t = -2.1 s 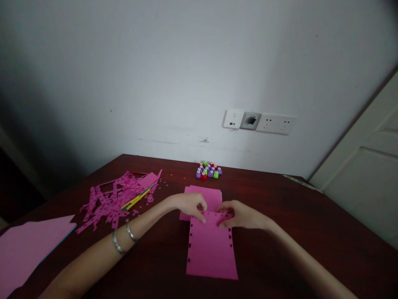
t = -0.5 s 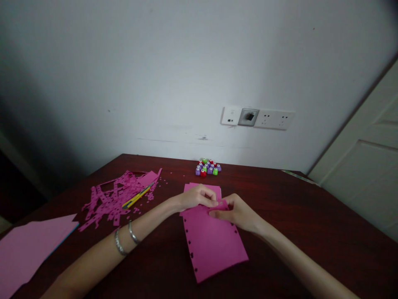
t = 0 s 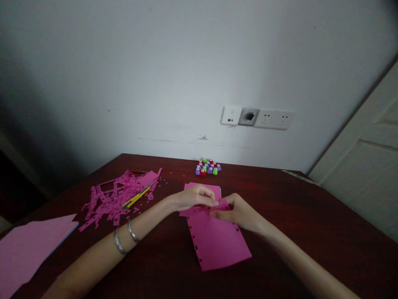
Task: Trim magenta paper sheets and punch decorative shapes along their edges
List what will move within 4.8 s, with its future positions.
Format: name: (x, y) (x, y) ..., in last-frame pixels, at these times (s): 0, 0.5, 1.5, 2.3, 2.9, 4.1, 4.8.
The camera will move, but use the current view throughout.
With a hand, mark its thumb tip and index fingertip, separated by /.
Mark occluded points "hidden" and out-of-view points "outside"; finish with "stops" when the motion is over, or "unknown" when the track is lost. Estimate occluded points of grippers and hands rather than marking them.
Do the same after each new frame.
magenta paper sheet: (218, 239) (216, 232) (220, 221) (221, 226) (223, 218) (224, 236) (221, 237)
left hand: (218, 207)/(213, 209) (220, 200)/(214, 206) (216, 203)/(215, 205) (218, 201)/(216, 204) (211, 201)/(210, 202) (223, 205)/(218, 211) (221, 204)/(218, 209)
right hand: (212, 214)/(223, 223) (214, 210)/(214, 218) (221, 209)/(222, 211) (216, 214)/(214, 214) (226, 213)/(218, 201) (216, 220)/(220, 226) (216, 217)/(220, 224)

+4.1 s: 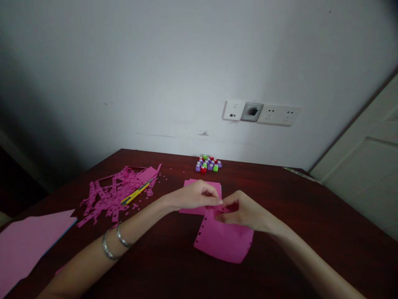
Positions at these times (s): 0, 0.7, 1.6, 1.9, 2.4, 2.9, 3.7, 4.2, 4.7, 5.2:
magenta paper sheet: (225, 236) (221, 237) (215, 235) (213, 232) (210, 234) (215, 221) (217, 246) (225, 188) (206, 230) (212, 232)
left hand: (224, 204)/(219, 209) (222, 203)/(219, 207) (222, 204)/(215, 208) (224, 201)/(214, 209) (224, 204)/(218, 210) (221, 204)/(212, 209) (227, 209)/(214, 212) (207, 173)/(207, 176) (217, 203)/(208, 208) (220, 209)/(209, 213)
right hand: (217, 219)/(221, 225) (216, 216)/(221, 223) (217, 216)/(219, 221) (215, 215)/(217, 221) (216, 222)/(218, 226) (218, 210)/(220, 212) (217, 221)/(218, 223) (235, 177)/(230, 177) (226, 188)/(228, 206) (220, 195)/(228, 210)

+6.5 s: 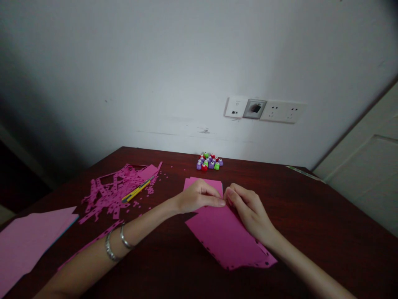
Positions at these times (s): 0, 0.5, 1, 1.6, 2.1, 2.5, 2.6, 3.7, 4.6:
magenta paper sheet: (229, 238) (220, 219) (221, 218) (218, 211) (221, 195) (231, 205) (225, 220) (219, 232) (216, 228)
left hand: (225, 204)/(216, 213) (219, 189)/(213, 199) (220, 199)/(220, 200) (215, 194)/(214, 195) (214, 181)/(213, 184) (212, 176)/(211, 178) (219, 190)/(216, 196) (226, 203)/(215, 210) (225, 198)/(216, 208)
right hand: (228, 190)/(233, 208) (225, 193)/(233, 207) (235, 180)/(238, 193) (232, 186)/(242, 200) (234, 183)/(229, 184) (229, 195)/(226, 194) (225, 204)/(224, 210) (220, 214)/(223, 220) (219, 218)/(218, 217)

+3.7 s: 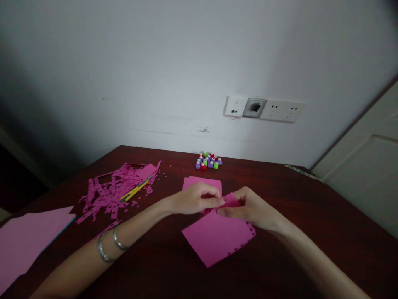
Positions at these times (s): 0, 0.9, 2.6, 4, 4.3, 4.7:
magenta paper sheet: (218, 233) (215, 228) (228, 183) (220, 235) (222, 246) (227, 252)
left hand: (226, 204)/(214, 210) (224, 198)/(215, 208) (211, 178)/(211, 189) (219, 198)/(210, 204) (219, 197)/(211, 203) (219, 192)/(212, 201)
right hand: (219, 214)/(222, 220) (218, 218)/(217, 217) (240, 171)/(235, 171) (214, 210)/(213, 220) (216, 212)/(209, 219) (217, 212)/(218, 222)

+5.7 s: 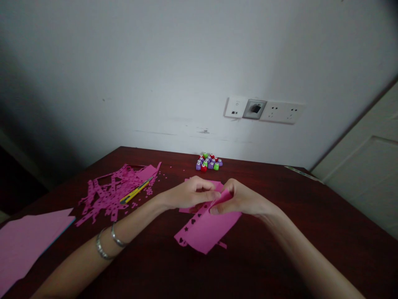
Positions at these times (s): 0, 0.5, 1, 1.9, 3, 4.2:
magenta paper sheet: (210, 224) (222, 220) (221, 229) (219, 221) (216, 234) (218, 236)
punched magenta paper strips: hidden hidden hidden (219, 253) (187, 232) (192, 241)
left hand: (222, 197)/(207, 205) (217, 198)/(207, 204) (219, 204)/(208, 208) (211, 203)/(204, 207) (216, 206)/(205, 210) (217, 213)/(209, 216)
right hand: (214, 216)/(213, 215) (218, 205)/(224, 209) (217, 216)/(221, 216) (230, 223)/(221, 216) (211, 217)/(224, 219) (212, 222)/(215, 225)

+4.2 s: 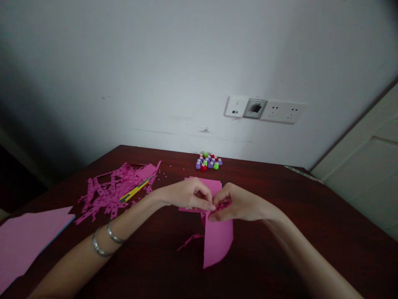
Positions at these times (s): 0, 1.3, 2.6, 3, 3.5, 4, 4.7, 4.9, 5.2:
magenta paper sheet: (218, 235) (227, 237) (214, 193) (209, 196) (209, 197) (215, 193) (217, 181) stops
stack of trimmed magenta sheets: (205, 188) (205, 188) (205, 188) (205, 188) (201, 199) (209, 205) (215, 189) (218, 184) (218, 188)
punched magenta paper strips: (192, 239) (203, 249) hidden hidden hidden hidden hidden hidden hidden
right hand: (212, 221)/(215, 224) (221, 231)/(216, 230) (221, 177)/(223, 180) (217, 193)/(221, 185) (215, 199)/(220, 188) (221, 195)/(220, 184) (224, 184)/(226, 178) (223, 181)/(223, 177) (225, 185)/(224, 175)

